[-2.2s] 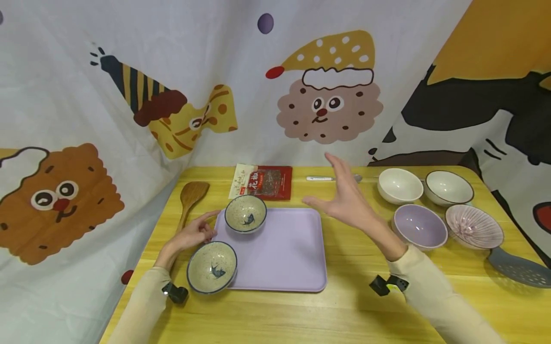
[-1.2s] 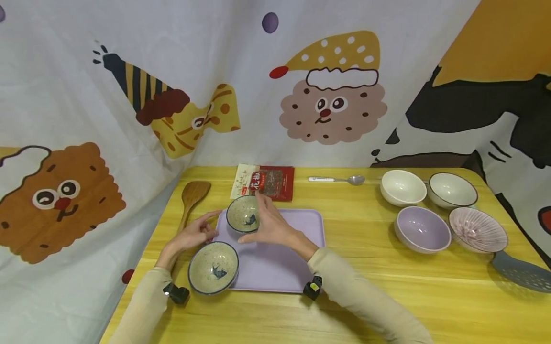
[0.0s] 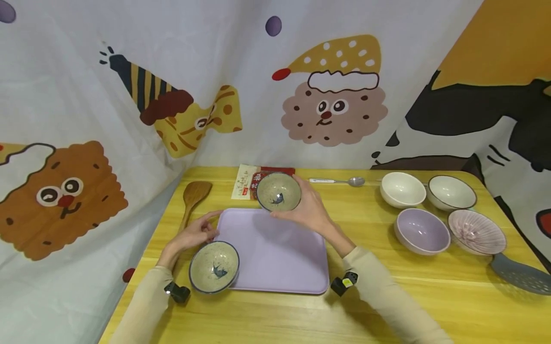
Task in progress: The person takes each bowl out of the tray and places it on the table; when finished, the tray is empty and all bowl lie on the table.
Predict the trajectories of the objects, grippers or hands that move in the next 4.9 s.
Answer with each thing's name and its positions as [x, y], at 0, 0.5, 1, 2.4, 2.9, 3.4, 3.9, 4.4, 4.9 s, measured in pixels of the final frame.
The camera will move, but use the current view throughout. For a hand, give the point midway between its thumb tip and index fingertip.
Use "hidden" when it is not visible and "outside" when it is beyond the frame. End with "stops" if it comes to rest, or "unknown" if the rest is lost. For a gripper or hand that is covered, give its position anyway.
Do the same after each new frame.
beige bowl with blue rim and fish motif: [279, 193] [308, 182] [329, 186] [357, 189] stops
right hand: [284, 193] [313, 184] [335, 186] [365, 189] [360, 187] [342, 182] [304, 197] [261, 221] [234, 241]

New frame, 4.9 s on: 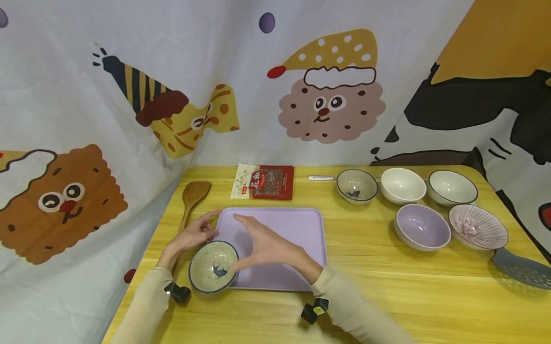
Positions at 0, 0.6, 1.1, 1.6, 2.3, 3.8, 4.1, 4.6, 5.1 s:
beige bowl with blue rim and fish motif: [214, 267] [214, 267] [213, 267] [220, 260] [244, 251] [310, 233] [327, 233] [354, 227] [368, 229]
right hand: [233, 241] [216, 265] [215, 268] [222, 261] [248, 251] [314, 235] [331, 234] [361, 230] [375, 231]

